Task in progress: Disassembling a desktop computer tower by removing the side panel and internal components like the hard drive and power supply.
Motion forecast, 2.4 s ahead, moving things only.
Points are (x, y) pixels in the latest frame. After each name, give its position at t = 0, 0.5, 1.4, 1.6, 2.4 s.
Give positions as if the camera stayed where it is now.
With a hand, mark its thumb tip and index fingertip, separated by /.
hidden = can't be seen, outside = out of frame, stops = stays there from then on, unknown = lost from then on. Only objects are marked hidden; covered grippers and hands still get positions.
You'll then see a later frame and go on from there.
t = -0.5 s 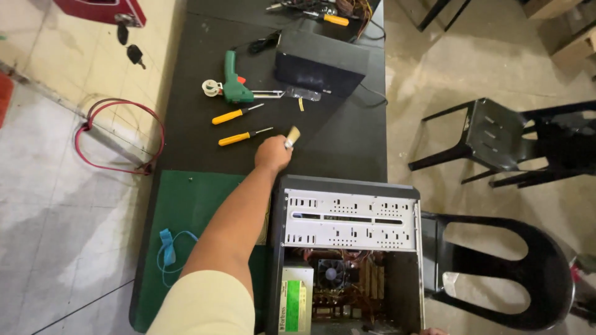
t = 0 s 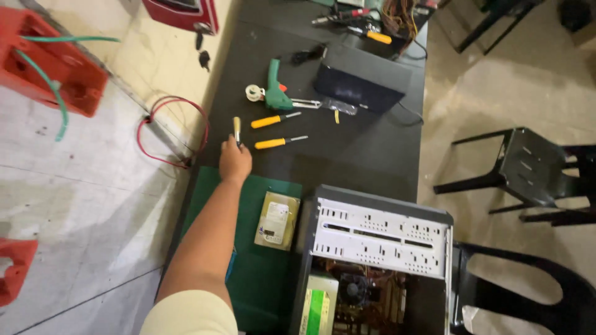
long screwdriver with red and black handle: hidden outside (246, 279) (230, 272) (210, 285)
blue anti-static wrist strap with cord: (231, 263) (231, 263) outside outside outside
left hand: (241, 146)/(233, 137) (221, 177)/(222, 177) (150, 300)/(157, 294) (144, 323)/(148, 312) (190, 319)/(199, 309)

